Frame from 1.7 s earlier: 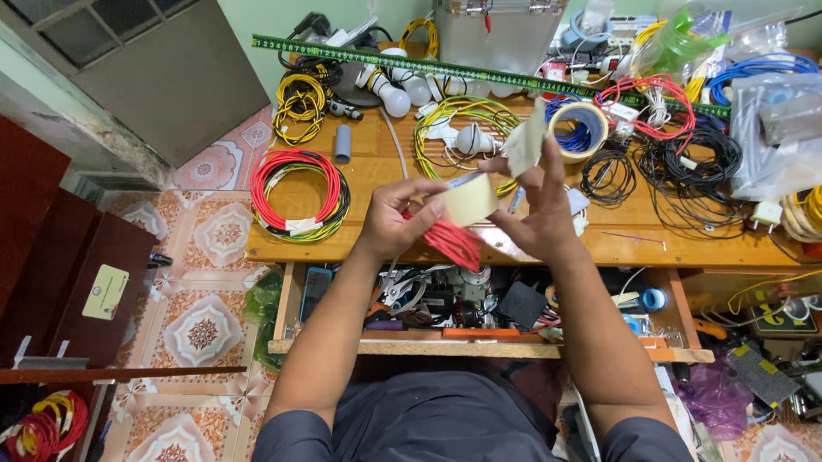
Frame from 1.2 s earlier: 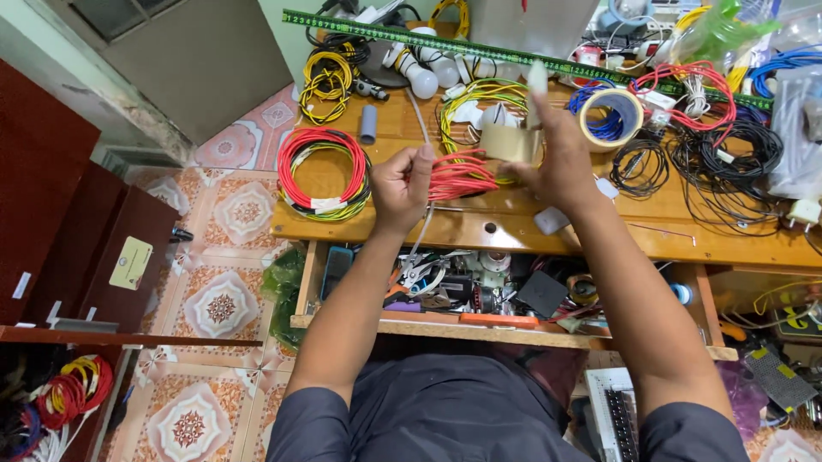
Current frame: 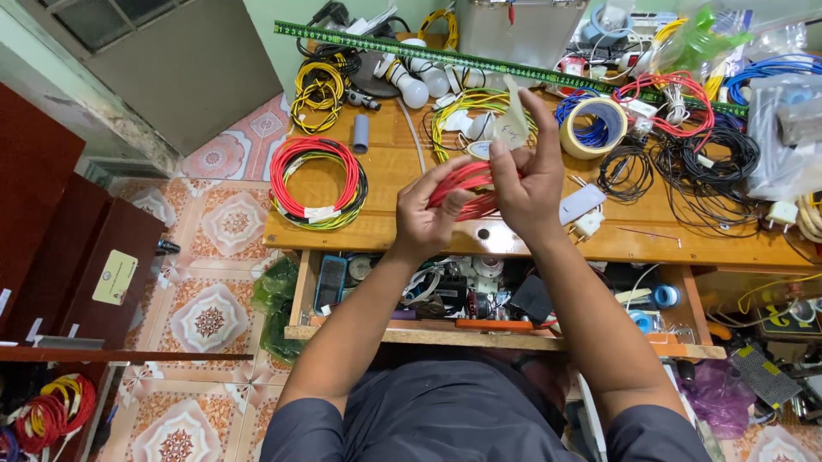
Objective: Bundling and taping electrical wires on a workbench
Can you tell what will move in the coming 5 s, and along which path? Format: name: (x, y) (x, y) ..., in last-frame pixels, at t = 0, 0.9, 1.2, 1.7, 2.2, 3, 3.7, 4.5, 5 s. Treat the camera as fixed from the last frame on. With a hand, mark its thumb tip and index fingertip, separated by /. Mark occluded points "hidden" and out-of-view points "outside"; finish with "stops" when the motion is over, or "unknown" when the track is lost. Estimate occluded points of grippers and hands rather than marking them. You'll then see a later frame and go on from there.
small red wire coil: (467, 191) (466, 190) (470, 196) (482, 217) (483, 226) (479, 215) (464, 201) (471, 209) (475, 209)
strip of masking tape: (512, 119) (627, 55) (562, 138) (497, 189) (492, 182) (485, 171) (457, 155) (464, 160) (463, 169)
left hand: (464, 192)/(467, 157) (453, 174)/(458, 161) (462, 180)/(468, 166) (480, 198)/(487, 188) (473, 191)/(480, 201) (481, 196)/(485, 191) (457, 180)/(456, 182) (469, 177)/(471, 179) (474, 185)/(470, 183)
right hand: (498, 142)/(526, 89) (579, 107)/(610, 63) (576, 147)/(575, 136) (532, 192)/(446, 155) (510, 197)/(429, 151) (494, 155)/(487, 90) (481, 182)/(502, 102) (481, 181)/(489, 157) (484, 192)/(502, 163)

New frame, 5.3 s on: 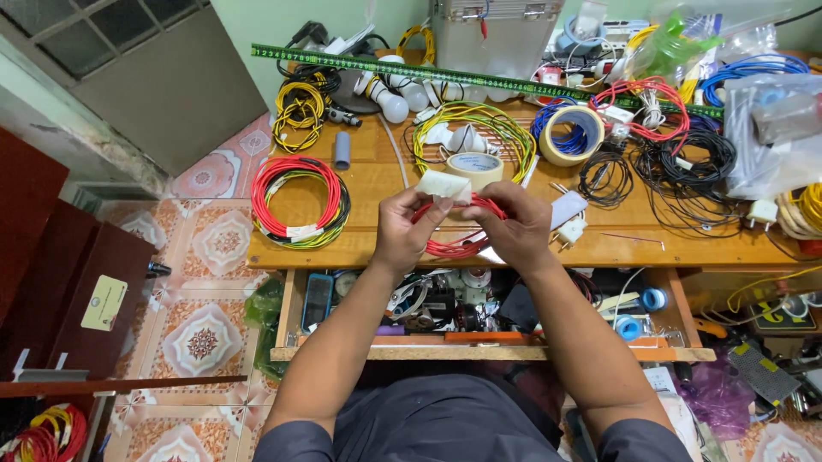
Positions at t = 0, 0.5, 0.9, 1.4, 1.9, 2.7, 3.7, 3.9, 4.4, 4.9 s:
small red wire coil: (459, 225) (456, 231) (459, 233) (457, 235) (448, 234) (441, 227) (462, 235) (460, 234) (455, 226) (453, 226)
strip of masking tape: (444, 186) (443, 183) (443, 191) (444, 192) (429, 187) (453, 195) (462, 200) (459, 208) (451, 201) (460, 194)
left hand: (456, 202)/(451, 198) (457, 197)/(451, 196) (452, 204)/(446, 194) (454, 204)/(448, 205) (436, 200)/(429, 208) (445, 206)/(426, 201) (481, 229)/(477, 207) (476, 226)/(464, 212) (455, 209)/(453, 191) (448, 189)/(450, 202)
right hand: (466, 207)/(480, 192) (466, 200)/(474, 208) (466, 200)/(477, 212) (465, 193)/(482, 183) (443, 205)/(443, 199) (467, 201)/(480, 164) (475, 198)/(485, 165) (471, 204)/(479, 172) (465, 218)/(462, 186) (467, 195)/(462, 181)

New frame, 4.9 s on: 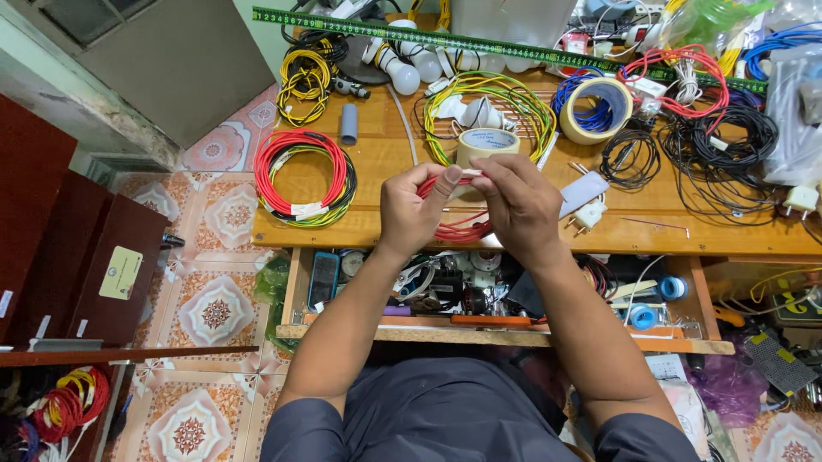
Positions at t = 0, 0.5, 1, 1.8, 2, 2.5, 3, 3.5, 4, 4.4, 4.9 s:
small red wire coil: (461, 209) (460, 216) (465, 222) (464, 221) (464, 223) (465, 220) (467, 220) (465, 225) (466, 234) (469, 222) (468, 214)
strip of masking tape: (469, 175) (465, 180) (458, 200) (457, 195) (462, 194) (465, 191) (467, 184) (463, 183) (470, 188) (469, 182) (468, 206)
left hand: (457, 169)/(458, 183) (459, 169)/(467, 168) (469, 188)/(478, 182) (448, 174)/(461, 163) (454, 175)/(464, 170) (464, 183)/(473, 174) (461, 181)/(471, 169) (457, 181)/(459, 177) (459, 180)/(461, 174) (463, 183)/(464, 170) (481, 200)/(473, 199)
right hand: (477, 176)/(472, 160) (477, 176)/(472, 166) (470, 184)/(464, 176) (472, 191)/(460, 190) (468, 188)/(464, 188) (473, 182)/(471, 178) (479, 178)/(479, 174) (477, 182)/(478, 179) (486, 182)/(485, 185) (484, 173)/(483, 175) (480, 191)/(476, 196)

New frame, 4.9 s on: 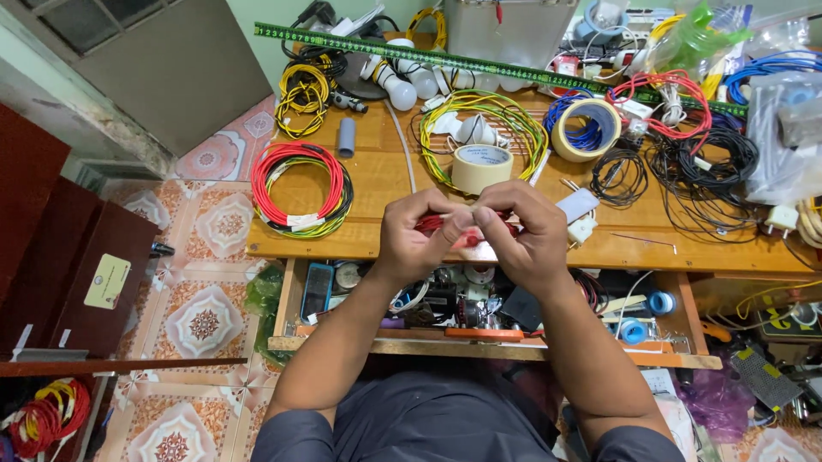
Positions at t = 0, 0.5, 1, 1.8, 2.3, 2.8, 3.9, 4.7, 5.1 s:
small red wire coil: (465, 228) (460, 219) (464, 228) (467, 229) (462, 224) (475, 226) (459, 183) (447, 187) (409, 182)
strip of masking tape: (465, 221) (461, 211) (462, 214) (463, 221) (477, 212) (477, 211) (463, 207) (438, 138) (374, 136)
left hand: (477, 215)/(469, 214) (459, 213)/(451, 223) (457, 214)/(456, 222) (457, 219)/(458, 229) (444, 190)/(447, 167) (483, 219)/(481, 201) (449, 213)/(454, 200) (361, 176)/(398, 203) (346, 184)/(365, 208)
right hand: (477, 206)/(473, 211) (474, 206)/(478, 198) (475, 203)/(475, 192) (477, 204)/(474, 192) (500, 194)/(492, 181) (498, 192)/(498, 177) (476, 216)/(474, 197) (525, 168)/(491, 198) (532, 158)/(423, 153)

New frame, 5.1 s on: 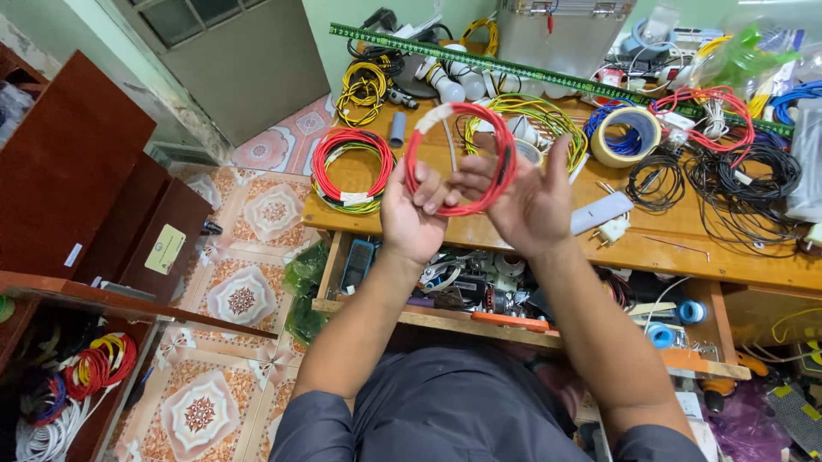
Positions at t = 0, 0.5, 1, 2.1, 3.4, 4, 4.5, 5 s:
small red wire coil: (460, 159) (456, 164) (468, 178) (458, 228) (508, 184) (439, 141) (447, 152) (451, 151)
masking tape roll: (524, 157) (524, 157) (524, 157) (524, 157) (524, 157) (524, 157) (519, 130) (518, 145)
masking tape roll: (625, 137) (625, 137) (625, 137) (625, 137) (663, 75) (647, 106) stops
strip of masking tape: (434, 117) (423, 129) (443, 155) hidden (479, 163) (411, 148) (415, 150) (421, 154)
left hand: (404, 160)/(418, 180) (392, 189)/(429, 188) (432, 227)/(462, 213) (452, 213)/(456, 237) (506, 228)/(497, 226) (464, 161)/(453, 173) (482, 176)/(465, 137) (525, 192)/(504, 118)
right hand: (573, 143)/(476, 134) (519, 165)/(477, 144) (514, 163)/(476, 150) (446, 227)/(438, 210) (679, 106)/(677, 90) (626, 120)/(641, 103) (522, 178)/(533, 163) (532, 183)/(554, 150)

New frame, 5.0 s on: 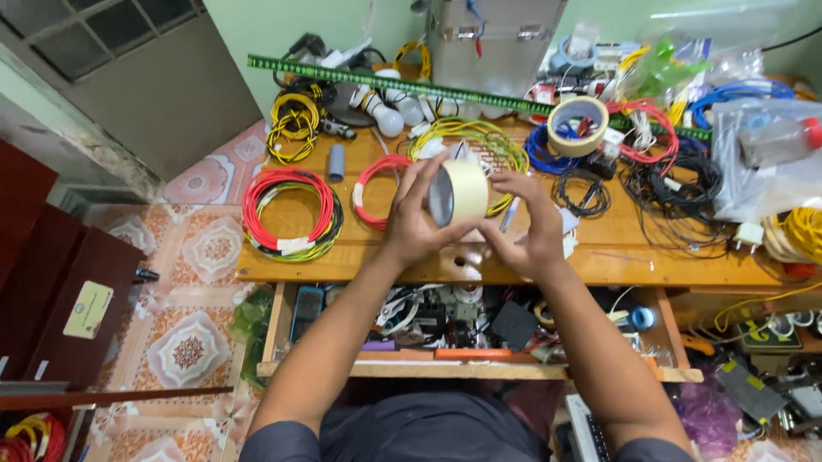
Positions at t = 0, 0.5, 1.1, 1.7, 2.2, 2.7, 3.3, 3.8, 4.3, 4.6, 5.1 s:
masking tape roll: (457, 193) (442, 213) (437, 213) (437, 214) (441, 220) (440, 225) (450, 227) (447, 231) (448, 213) (448, 211) (457, 220)
left hand: (472, 230)/(442, 154) (461, 235)/(440, 172) (456, 230)/(434, 174) (459, 228)/(432, 175) (461, 232)/(439, 182) (455, 227)/(441, 186) (461, 237)/(450, 187) (458, 243)/(451, 194) (459, 231)/(439, 174) (472, 237)/(434, 176) (480, 242)/(443, 187)
right hand: (477, 221)/(496, 187) (472, 223)/(473, 219) (466, 224)/(467, 221) (466, 220)/(469, 218) (476, 215)/(477, 217) (470, 219)/(469, 218) (489, 208)/(488, 214) (473, 220)/(475, 220) (490, 212)/(486, 202) (484, 216)/(481, 210) (490, 216)/(490, 221)

